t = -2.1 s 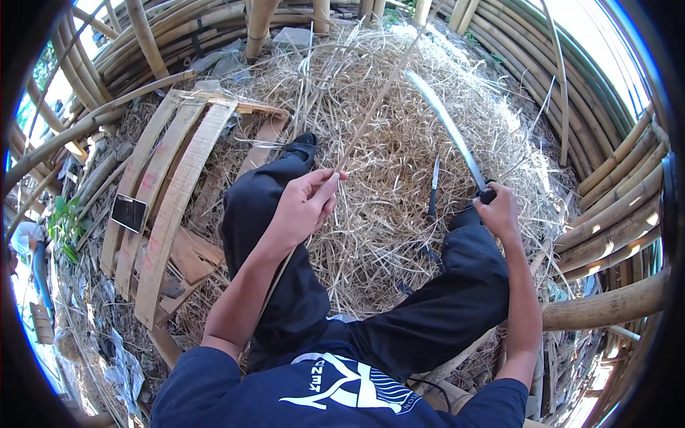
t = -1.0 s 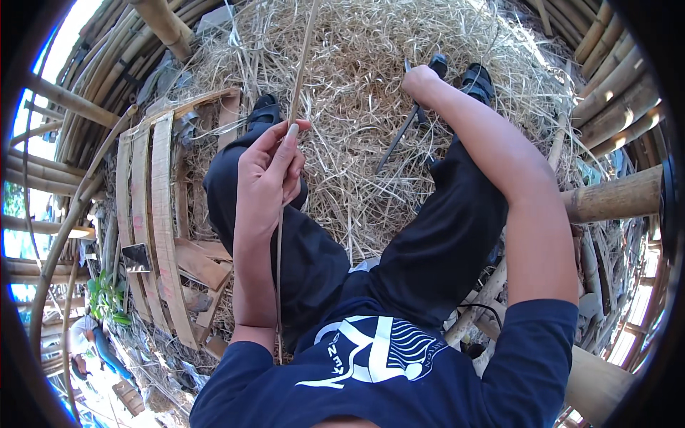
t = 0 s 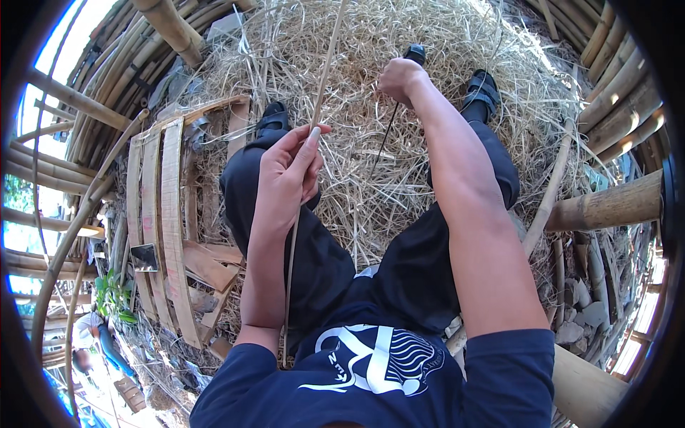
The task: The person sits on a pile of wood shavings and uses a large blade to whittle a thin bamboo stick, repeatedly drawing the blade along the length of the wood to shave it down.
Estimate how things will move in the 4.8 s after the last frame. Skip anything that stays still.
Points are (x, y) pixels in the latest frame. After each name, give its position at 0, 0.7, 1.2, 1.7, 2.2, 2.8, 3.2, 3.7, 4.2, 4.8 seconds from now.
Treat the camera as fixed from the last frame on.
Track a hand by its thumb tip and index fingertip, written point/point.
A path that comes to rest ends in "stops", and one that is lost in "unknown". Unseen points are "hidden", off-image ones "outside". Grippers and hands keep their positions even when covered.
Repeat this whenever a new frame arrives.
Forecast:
large machete with black handle: (395, 111) (400, 59) (407, 9) outside (344, 85) (341, 99) (356, 71) (345, 122) (356, 80) (398, 39)
thin bamboo stick: (315, 124) (309, 127) (304, 130) (300, 128) (298, 126) (303, 122) (303, 122) (306, 136) (304, 137) (311, 136)
left hand: (314, 136)/(329, 131) (311, 137)/(327, 130) (308, 138)/(321, 132) (306, 137)/(318, 129) (299, 141)/(314, 127) (304, 136)/(319, 124) (305, 139)/(320, 126) (307, 149)/(319, 139) (304, 155)/(318, 143) (308, 163)/(323, 155)
right hand: (407, 95)/(403, 88) (420, 68)/(426, 57) (406, 39)/(412, 45) (417, 38)/(428, 48) (418, 105)/(426, 87) (416, 99)/(420, 94) (427, 86)/(430, 82) (420, 106)/(423, 102) (430, 90)/(439, 87) (448, 81)/(459, 83)

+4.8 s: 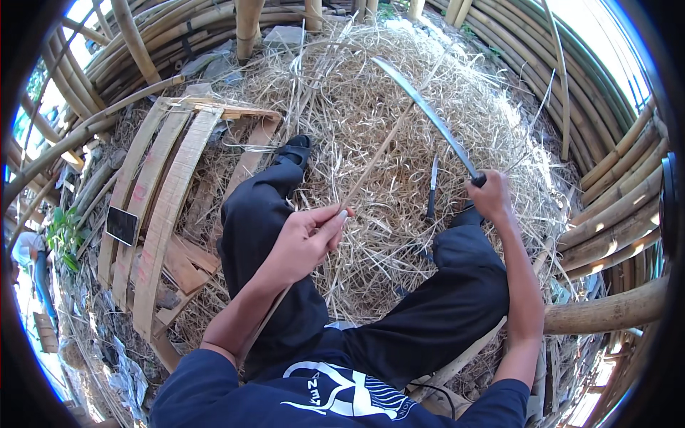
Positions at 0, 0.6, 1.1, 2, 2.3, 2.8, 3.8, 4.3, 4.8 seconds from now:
large machete with black handle: (444, 131) (432, 135) (478, 134) (447, 142) (493, 133) (460, 103) (428, 103) (427, 100) (395, 127)
thin bamboo stick: (351, 195) (353, 199) (359, 205) (349, 200) (332, 204) (359, 192) (371, 204) (381, 203) (361, 166)
left hand: (340, 218)/(353, 215) (338, 225)/(351, 222) (343, 233)/(356, 231) (308, 260)/(322, 255) (314, 240)/(327, 225) (396, 168)/(393, 136) (355, 233)/(364, 236) (328, 282)/(335, 291) (335, 209)/(344, 217)
right hand: (470, 183)/(477, 187) (466, 183)/(472, 181) (481, 179)/(486, 186) (468, 188)/(475, 191) (472, 168)/(478, 176) (427, 139)/(429, 153) (401, 145)/(413, 155) (413, 140)/(426, 151) (414, 180)/(427, 187)

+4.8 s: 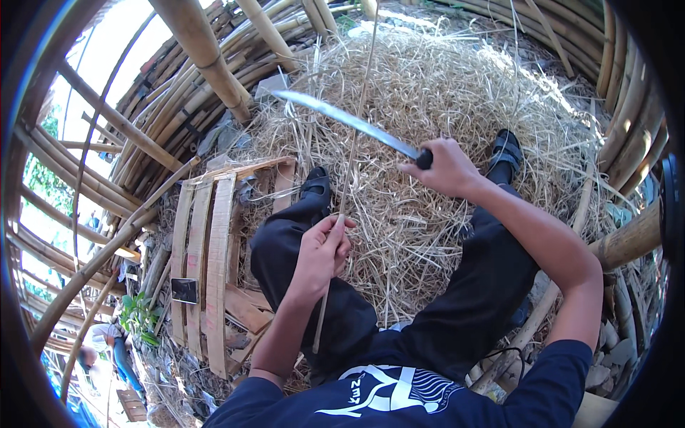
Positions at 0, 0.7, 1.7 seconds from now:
large machete with black handle: (369, 129) (359, 195) (392, 135)
thin bamboo stick: (349, 177) (359, 164) (362, 154)
left hand: (340, 221)/(353, 225) (355, 205)/(366, 209) (356, 215)/(367, 214)
right hand: (406, 168)/(425, 169) (424, 200)/(433, 195) (443, 171)/(447, 170)

